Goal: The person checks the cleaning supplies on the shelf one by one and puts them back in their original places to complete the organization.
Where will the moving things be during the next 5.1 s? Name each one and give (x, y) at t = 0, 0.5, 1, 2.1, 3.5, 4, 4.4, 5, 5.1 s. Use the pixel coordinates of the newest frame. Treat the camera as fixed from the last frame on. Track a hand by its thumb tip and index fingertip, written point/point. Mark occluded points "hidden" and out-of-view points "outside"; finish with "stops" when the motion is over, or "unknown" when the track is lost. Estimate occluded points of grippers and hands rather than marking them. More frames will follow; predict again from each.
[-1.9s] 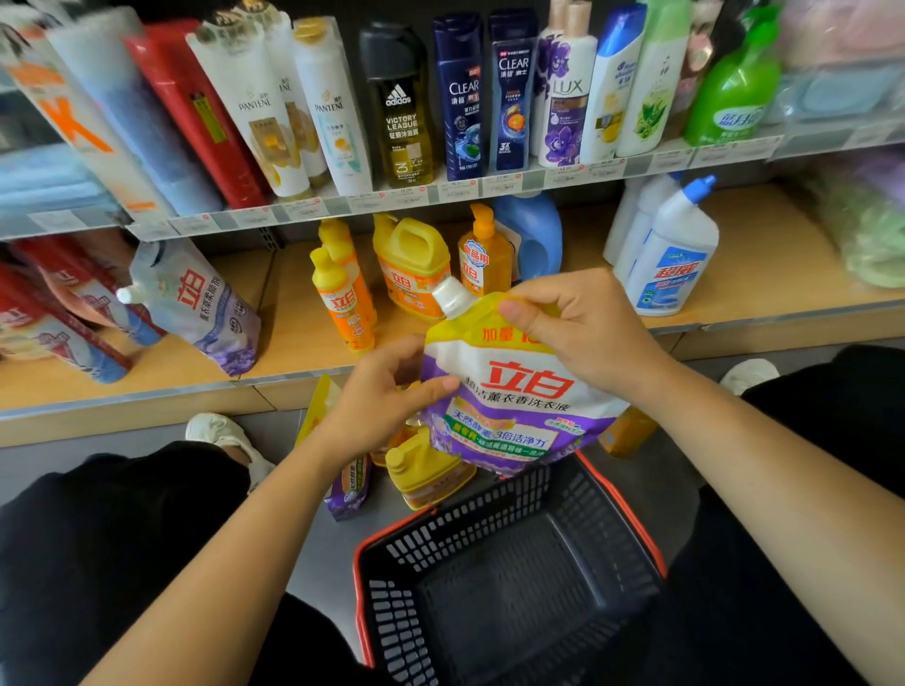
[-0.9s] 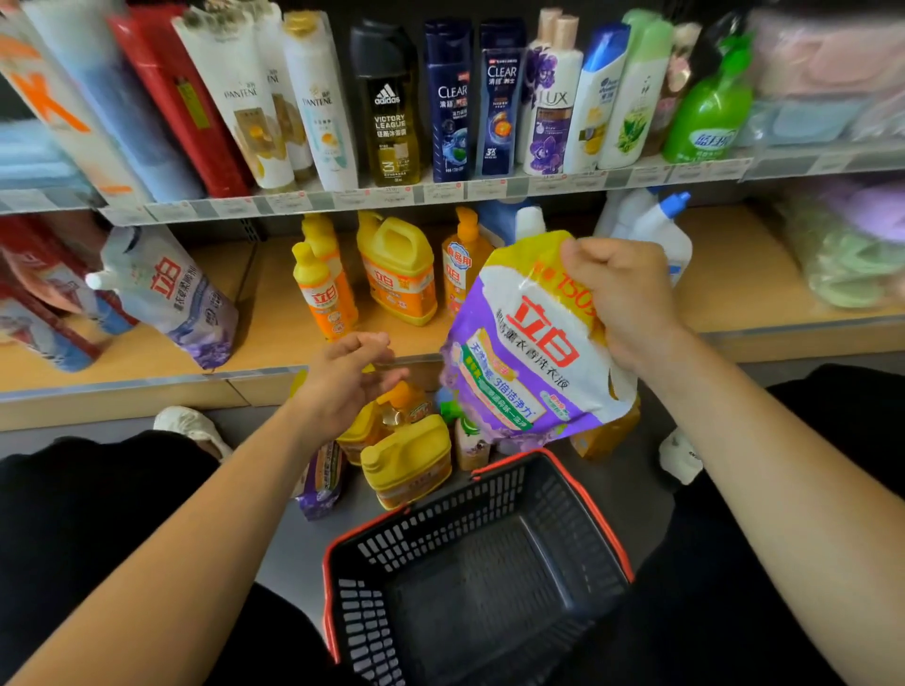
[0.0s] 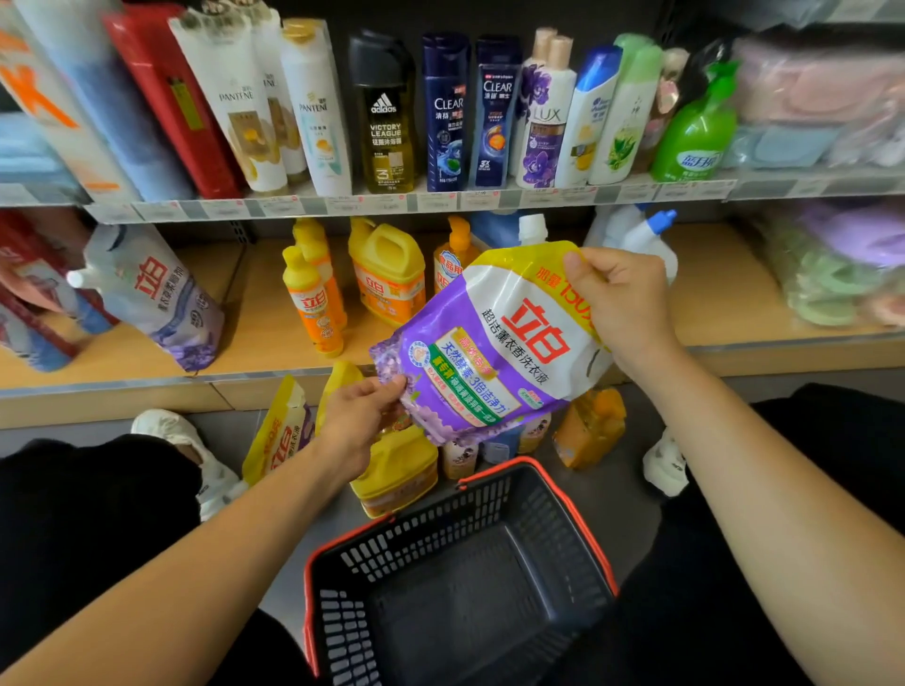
purple and yellow detergent pouch: (498, 347) (422, 338) (449, 408) (469, 415) (494, 360) (493, 363) (440, 407) (411, 359) (395, 345)
left hand: (405, 380)/(401, 393) (392, 301)/(386, 304) (451, 362)/(443, 360) (445, 471)/(455, 355) (429, 413)/(419, 401) (446, 346)/(442, 341) (449, 336)/(445, 330) (378, 422)/(368, 404) (371, 410)/(374, 408)
right hand: (564, 247)/(552, 258) (538, 290)/(563, 255) (478, 322)/(462, 323) (496, 305)/(478, 308) (548, 279)/(532, 282) (575, 306)/(560, 309) (473, 380)/(476, 339) (454, 306)/(451, 294) (433, 291)/(429, 280)

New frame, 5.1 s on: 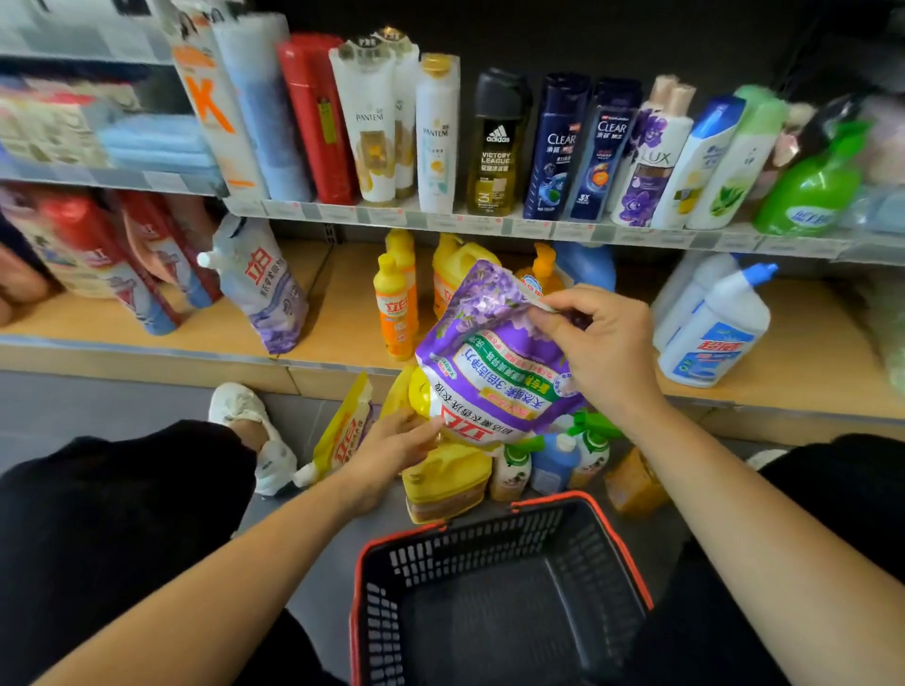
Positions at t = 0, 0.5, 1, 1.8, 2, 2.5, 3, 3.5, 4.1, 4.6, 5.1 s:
purple and yellow detergent pouch: (495, 361) (328, 287) (272, 271) (280, 288) (284, 290) (308, 273) (329, 271) (336, 266) stops
pale lavender fabric softener pouch: (260, 283) (260, 283) (260, 283) (260, 283) (260, 283) (260, 283) (260, 283) (248, 268) (227, 295) (288, 322) (464, 398)
slim yellow dish soap bottle: (393, 307) (393, 307) (393, 307) (393, 307) (393, 307) (393, 307) (385, 298) (388, 298) (382, 297) (387, 293) (392, 289)
left hand: (447, 418)/(444, 416) (247, 281)/(243, 285) (279, 233)/(275, 233) (300, 329)/(273, 313) (316, 338)/(279, 336) (333, 332)/(303, 316) (341, 308)/(329, 313) (284, 312)/(258, 326) (216, 271)/(212, 289) (274, 284)/(258, 304) (431, 333)/(437, 309)
right hand: (533, 315)/(531, 303) (429, 284)/(433, 298) (360, 325)/(375, 314) (327, 267)/(337, 266) (316, 258)/(319, 255) (351, 264)/(347, 236) (374, 290)/(394, 269) (379, 297)/(396, 270) (376, 291)/(404, 258) (326, 279)/(337, 257) (477, 332)/(470, 336)

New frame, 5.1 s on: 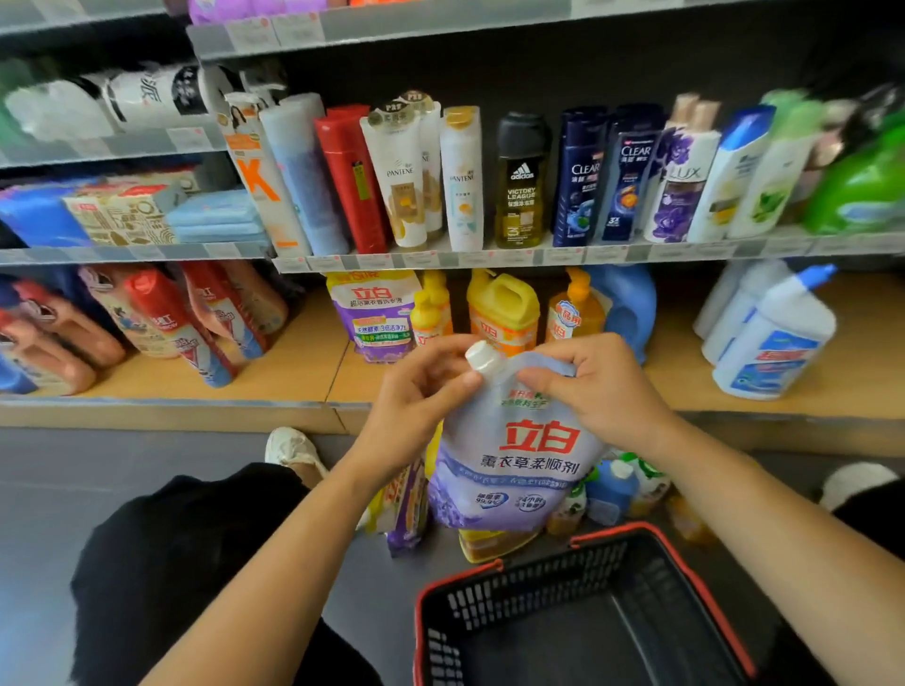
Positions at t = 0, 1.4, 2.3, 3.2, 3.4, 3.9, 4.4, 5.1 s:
pale lavender fabric softener pouch: (516, 441) (627, 472) (610, 477) (619, 457) (632, 461) (643, 461) (644, 471) (642, 528)
left hand: (476, 374)/(480, 350) (522, 361)/(545, 361) (553, 393)/(559, 371) (563, 369)/(566, 355) (585, 372)/(583, 357) (588, 384)/(592, 371) (595, 387)/(592, 380) (539, 570)/(527, 572)
right hand: (521, 370)/(515, 373) (601, 389)/(612, 409) (591, 396)/(591, 411) (605, 380)/(600, 385) (613, 381)/(603, 379) (631, 381)/(618, 374) (634, 388)/(619, 381) (694, 447)/(679, 451)

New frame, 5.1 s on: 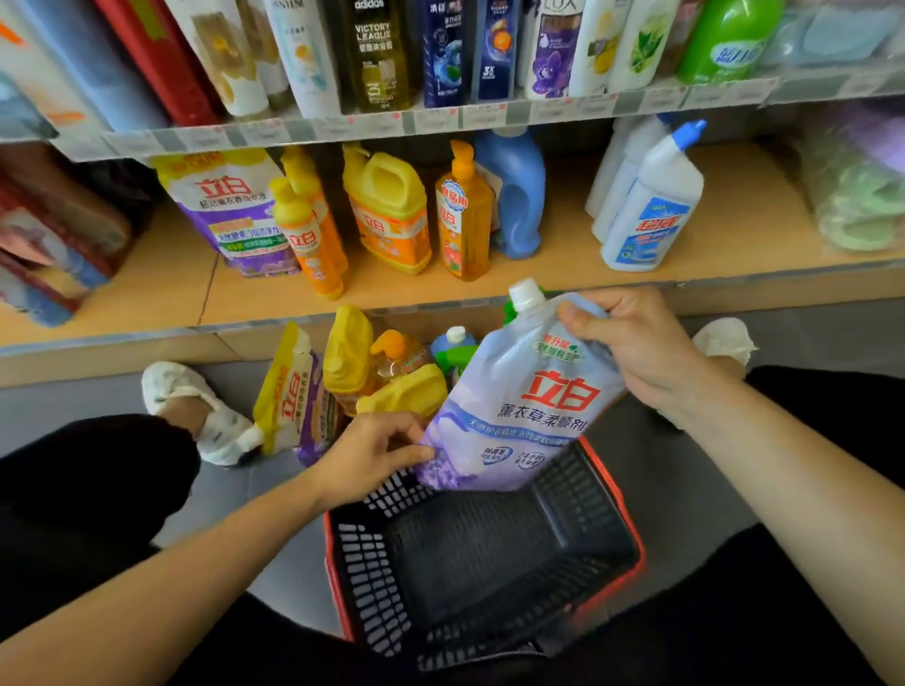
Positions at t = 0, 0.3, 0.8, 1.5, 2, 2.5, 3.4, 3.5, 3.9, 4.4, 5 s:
pale lavender fabric softener pouch: (520, 396) (489, 474) (465, 534) (484, 504) stops
purple and yellow detergent pouch: (294, 400) (294, 400) (294, 400) (262, 388) (218, 360) (168, 231) (204, 247) stops
yellow dish soap jug: (348, 356) (348, 356) (348, 356) (348, 356) (348, 356) (348, 356) (341, 355) (346, 356) (334, 357) (231, 315) (273, 288)
yellow dish soap jug: (404, 395) (404, 395) (404, 395) (404, 395) (404, 395) (404, 395) (404, 395) (392, 401) (390, 408) (340, 254) (368, 232)
left hand: (431, 452)/(420, 456) (407, 503)/(386, 503) (381, 512)/(385, 522) (276, 421)/(262, 434) (186, 356)/(179, 350) (98, 204)/(84, 193) (322, 330)/(319, 323) (348, 330)/(336, 323) (329, 335)/(327, 345) (241, 280)/(236, 286) (282, 249)/(284, 248)
right hand: (561, 308)/(548, 315) (539, 403)/(525, 399) (508, 454)/(515, 461) (301, 360)/(281, 323) (266, 302)/(277, 303) (188, 177)/(199, 183) (378, 364)/(377, 352) (398, 389)/(396, 370) (399, 404)/(400, 389) (347, 208)/(356, 209) (374, 206)/(384, 184)

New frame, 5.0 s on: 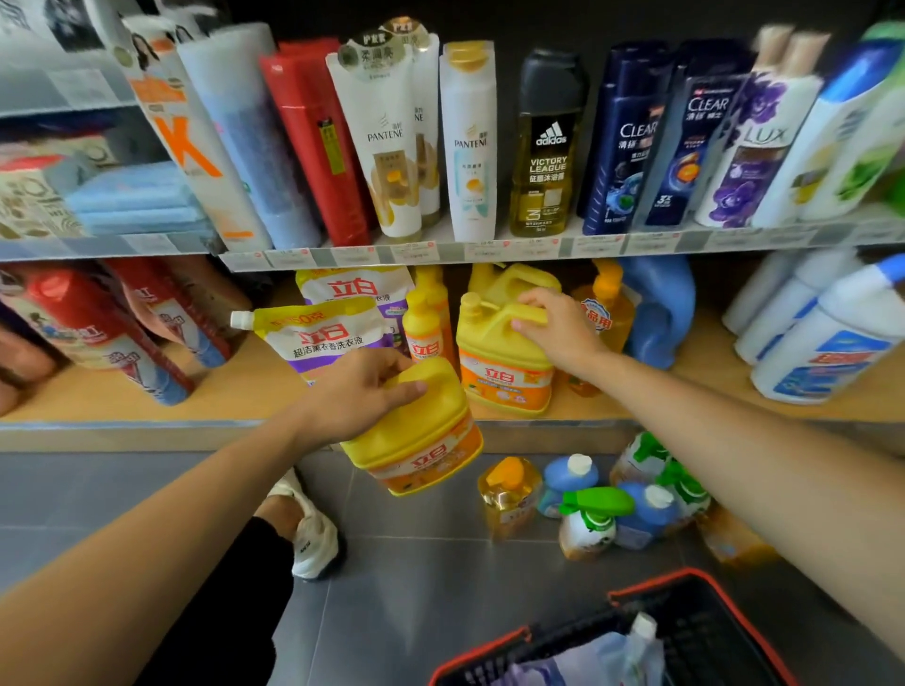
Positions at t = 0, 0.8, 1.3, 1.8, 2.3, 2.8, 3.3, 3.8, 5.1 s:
yellow dish soap jug: (416, 427) (519, 368) (529, 353) (541, 347) stops
yellow dish soap jug: (505, 354) (528, 286) stops
orange pump bottle: (602, 314) (602, 314) (621, 322) (602, 325) (602, 317) (612, 313) (599, 313) (597, 302) (608, 273)
large blue detergent jug: (659, 308) (659, 308) (659, 308) (659, 308) (656, 306) (683, 300) stops
orange pump bottle: (509, 494) (509, 494) (509, 494) (509, 494) (509, 494) (509, 494) (514, 488) (524, 476) (615, 323)
left hand: (426, 381)/(425, 376) (533, 376)/(521, 311) (531, 355)/(525, 296) (538, 353)/(568, 307) (588, 351)/(613, 321) (608, 364)/(634, 331) (524, 486)/(512, 457) (537, 464)/(527, 440) (615, 495)/(601, 486)
right hand: (512, 324)/(521, 301) (549, 406)/(548, 366) (588, 333)/(618, 297) (630, 351)/(651, 330) (676, 323)/(686, 316) (642, 356)/(663, 324) (592, 322)/(613, 300) (594, 314)/(613, 330) (617, 372)/(629, 344)

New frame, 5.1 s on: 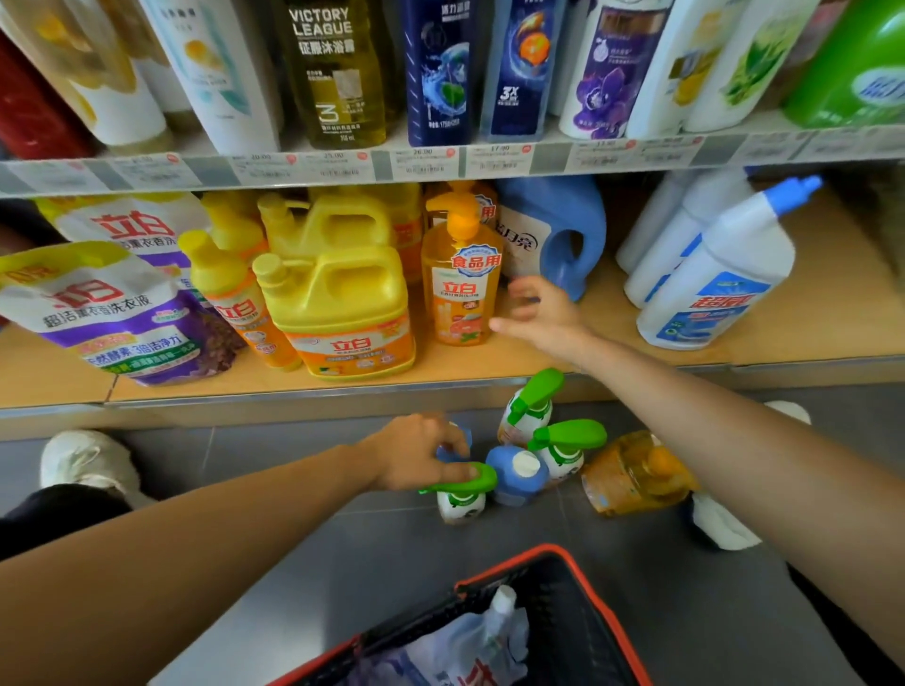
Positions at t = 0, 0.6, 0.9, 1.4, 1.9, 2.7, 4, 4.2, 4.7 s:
white spray bottle with green trigger: (461, 492) (452, 492) (442, 487) (480, 394) (501, 411) (489, 414) stops
white spray bottle with green trigger: (527, 407) (532, 403) (574, 360) (659, 328) (610, 412) (615, 404) stops
small blue bottle with white cap: (455, 441) (455, 441) (455, 441) (455, 441) (455, 441) (447, 455) (527, 320) stops
small blue bottle with white cap: (516, 474) (516, 474) (516, 474) (516, 474) (516, 474) (508, 478) (598, 318) (597, 317) (593, 307)
left hand: (473, 472)/(464, 459) (445, 493)/(447, 460) (463, 469)/(458, 442) (472, 332)/(461, 341) (506, 396)/(501, 376) (454, 452)/(441, 422) (535, 284)/(530, 253) (533, 290)/(546, 242) (547, 281)/(548, 236)
right hand: (487, 326)/(505, 291) (550, 392)/(543, 371) (602, 317)/(600, 296) (686, 278)/(683, 257) (618, 418)/(615, 390) (521, 494)/(512, 460) (606, 276)/(606, 254) (628, 287)/(607, 259) (599, 279)/(604, 256)

